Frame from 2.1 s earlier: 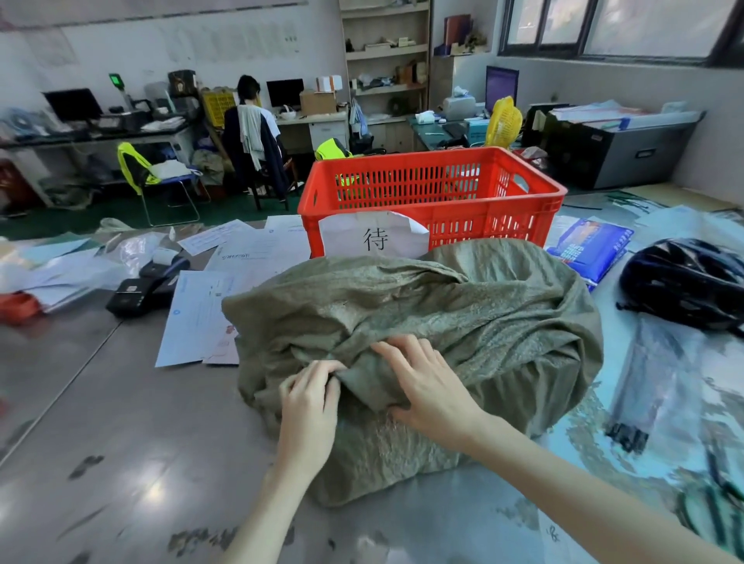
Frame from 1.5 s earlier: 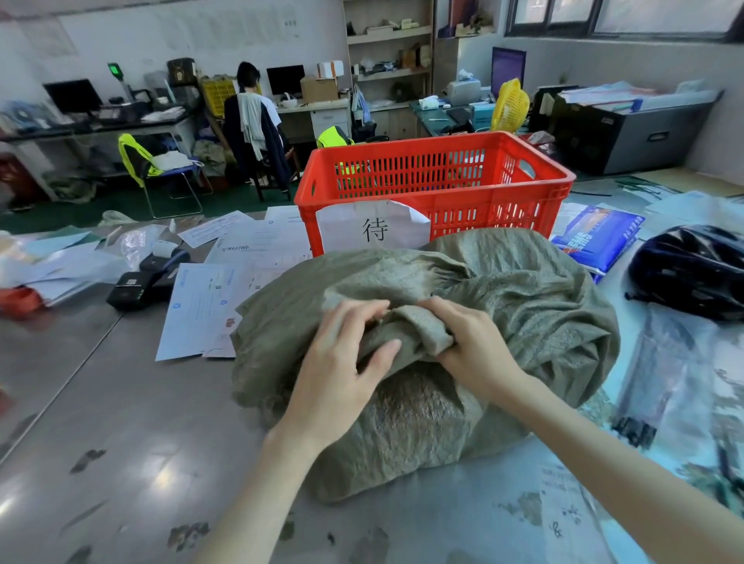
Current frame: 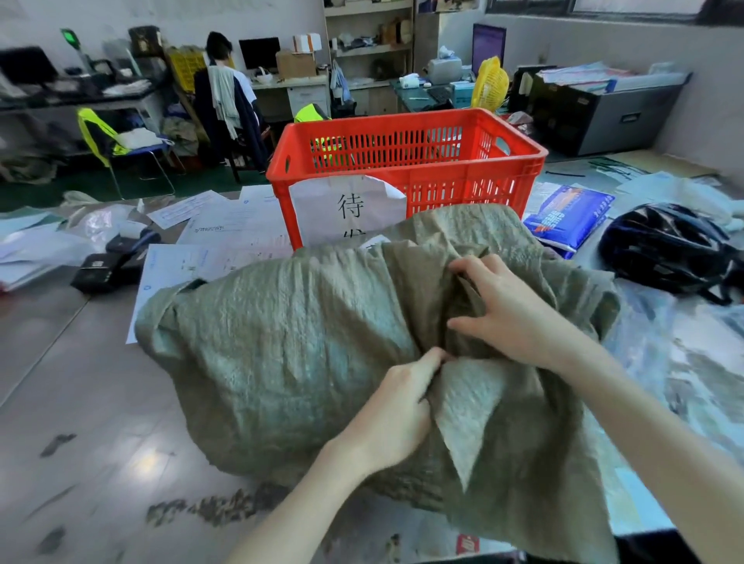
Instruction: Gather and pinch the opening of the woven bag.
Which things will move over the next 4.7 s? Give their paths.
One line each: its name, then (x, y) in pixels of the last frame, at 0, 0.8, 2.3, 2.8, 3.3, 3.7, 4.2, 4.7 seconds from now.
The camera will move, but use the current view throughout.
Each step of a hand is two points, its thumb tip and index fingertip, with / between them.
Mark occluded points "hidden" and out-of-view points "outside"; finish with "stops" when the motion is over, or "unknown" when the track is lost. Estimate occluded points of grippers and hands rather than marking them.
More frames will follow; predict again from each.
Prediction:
olive green woven bag: (384, 355) (393, 359) (426, 373) (420, 381) (422, 378) (420, 375) (432, 369) (421, 362)
left hand: (451, 385)/(465, 373) (211, 353)/(167, 335) (294, 344)/(352, 335) (343, 325)/(393, 334) (403, 364)/(409, 376) (430, 339)/(450, 354) (442, 331)/(431, 368) (446, 345)/(467, 358)
right hand: (450, 324)/(444, 268) (525, 343)/(520, 328) (400, 354)/(417, 308) (384, 438)/(392, 429) (437, 367)/(432, 337) (445, 400)/(430, 363) (415, 404)/(424, 394) (489, 372)/(519, 341)

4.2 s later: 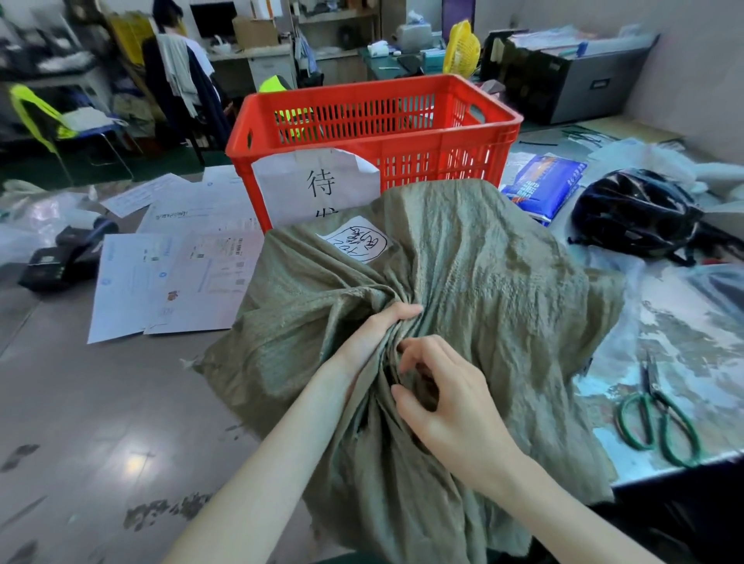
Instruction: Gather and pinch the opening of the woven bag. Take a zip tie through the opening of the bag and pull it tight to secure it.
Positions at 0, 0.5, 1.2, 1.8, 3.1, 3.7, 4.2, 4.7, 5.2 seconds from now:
olive green woven bag: (413, 349) (402, 343) (390, 345) (394, 347) (399, 353) (397, 353) (401, 348) (399, 345) (397, 352)
left hand: (421, 310)/(412, 348) (426, 323)/(448, 335) (415, 301)/(455, 326) (445, 337)/(460, 362) (461, 340)/(477, 355) (459, 360)/(467, 364) (462, 355)/(468, 358) (458, 363)/(459, 366) (458, 366)/(460, 367)
right hand: (397, 387)/(405, 377) (471, 348)/(499, 314) (423, 367)/(421, 320) (444, 385)/(442, 376) (434, 387)/(454, 307) (461, 390)/(457, 321) (471, 409)/(472, 406) (456, 416)/(442, 428) (486, 409)/(481, 401)

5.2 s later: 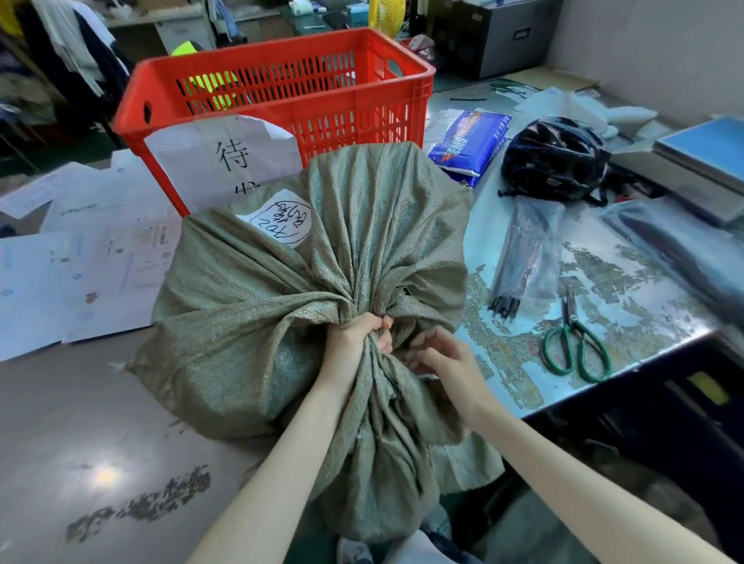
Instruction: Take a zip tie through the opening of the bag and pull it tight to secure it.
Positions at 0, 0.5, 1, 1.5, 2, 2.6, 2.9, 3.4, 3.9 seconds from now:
black zip tie: hidden hidden hidden (496, 286) (469, 273) (400, 286) (414, 313) hidden hidden
left hand: (384, 324)/(387, 325) (384, 323)/(391, 329) (386, 320)/(391, 329) (386, 322)/(391, 326) (385, 322)/(393, 329) (391, 320)/(394, 329) (387, 316)/(396, 326) (368, 309)/(363, 307) (303, 354)/(331, 355)
right hand: (418, 361)/(413, 354) (524, 305)/(512, 296) (522, 328)/(504, 306) (511, 315)/(489, 302) (477, 275)/(469, 279) (409, 279)/(399, 278) (425, 311)/(417, 312) (421, 339)/(384, 339) (414, 347)/(415, 350)

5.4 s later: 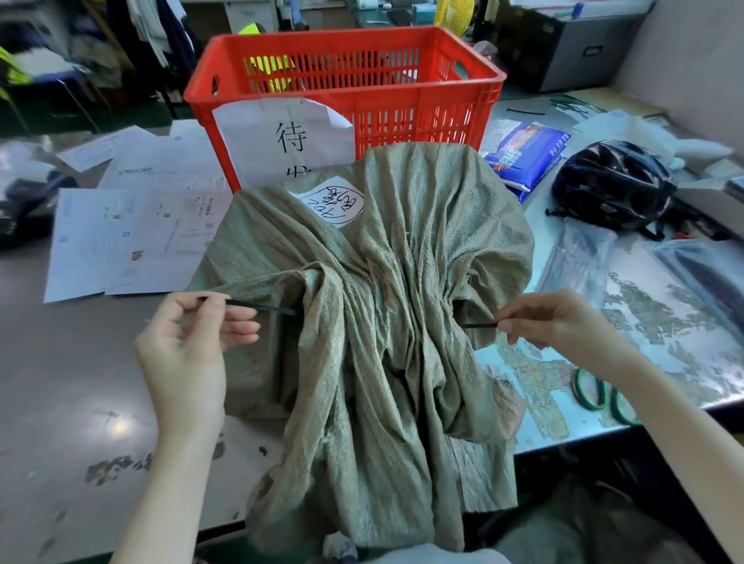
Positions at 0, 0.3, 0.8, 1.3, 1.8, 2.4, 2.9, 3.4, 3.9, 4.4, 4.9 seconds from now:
olive green woven bag: (372, 320) (372, 320) (372, 320) (372, 320) (372, 320) (372, 320) (372, 320) (372, 320) (372, 320) (363, 310) (363, 306)
black zip tie: (285, 310) (271, 294) (332, 264) (395, 227) (394, 236) (390, 251) (403, 267) (413, 273) (427, 251) (412, 254) (435, 264)
left hand: (212, 296)/(223, 303) (218, 278)/(230, 288) (315, 231)/(319, 237) (385, 226)/(386, 243) (377, 231)/(384, 245) (377, 243)/(379, 258) (389, 254)/(383, 267) (405, 260)/(399, 269) (423, 254)/(413, 257) (386, 275)/(376, 278) (395, 284)/(385, 284)
right hand: (498, 330)/(495, 330) (496, 305)/(483, 296) (455, 233)/(451, 239) (414, 211)/(410, 223) (407, 233)/(420, 241) (390, 255)/(406, 256) (414, 233)/(423, 258) (411, 238)/(436, 273) (442, 219)/(467, 253) (486, 186)/(497, 223) (491, 161)/(496, 219)

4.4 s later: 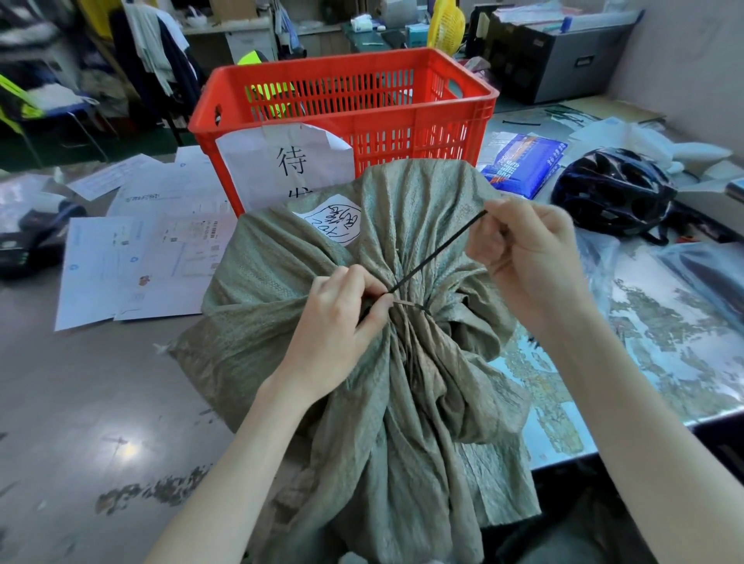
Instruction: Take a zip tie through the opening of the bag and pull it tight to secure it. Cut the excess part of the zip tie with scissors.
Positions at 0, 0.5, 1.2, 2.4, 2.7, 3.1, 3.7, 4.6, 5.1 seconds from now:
black zip tie: (413, 273) (436, 282) (444, 264) (442, 256) (354, 236) (348, 234) (352, 237) (310, 248) (344, 288)
green-handled scissors: (614, 373) (614, 373) (614, 373) (614, 373) (614, 373) (614, 373) (621, 376) (589, 344) (500, 328)
left hand: (389, 295)/(378, 297) (397, 303)/(388, 303) (399, 303)/(393, 303) (390, 313)/(384, 315) (384, 313)/(377, 320) (382, 315)/(375, 319) (382, 316)/(375, 320) (375, 311)/(373, 319) (373, 308)/(379, 310)
right hand: (483, 205)/(495, 241) (486, 180)/(494, 237) (407, 265)/(444, 308) (438, 237)/(463, 279) (464, 269)/(473, 292) (563, 324)/(563, 329) (611, 410)/(639, 400) (552, 358)/(576, 342) (435, 334)/(431, 321)

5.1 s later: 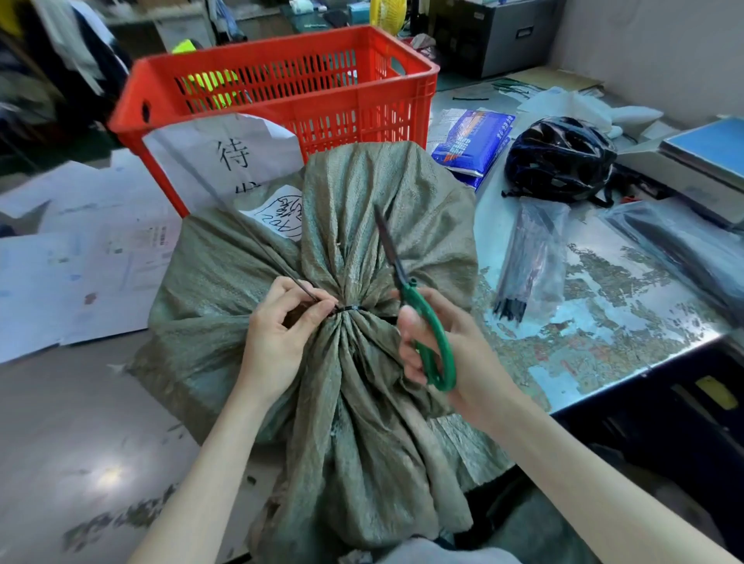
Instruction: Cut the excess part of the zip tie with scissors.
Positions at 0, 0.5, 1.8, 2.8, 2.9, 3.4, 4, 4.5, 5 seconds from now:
black zip tie: (296, 283) (204, 257) (184, 275) (183, 288) (185, 290) (270, 296) (293, 299) (291, 301) (288, 309)
green-handled scissors: (416, 308) (343, 327) (326, 350) (342, 364) (346, 362) (451, 293) (526, 328) (503, 337) (508, 336)
left hand: (330, 300)/(335, 301) (258, 268)/(263, 266) (246, 264)/(258, 265) (223, 280)/(232, 280) (222, 279)/(231, 282) (297, 295)/(303, 292) (318, 296)/(328, 293) (316, 297)/(327, 297) (315, 305)/(332, 305)
right hand: (390, 318)/(388, 306) (392, 299)/(328, 327) (370, 295)/(296, 349) (363, 332)/(321, 364) (365, 329)/(324, 362) (432, 293)/(427, 290) (521, 341)/(534, 320) (513, 338)/(511, 328) (408, 304)/(403, 310)

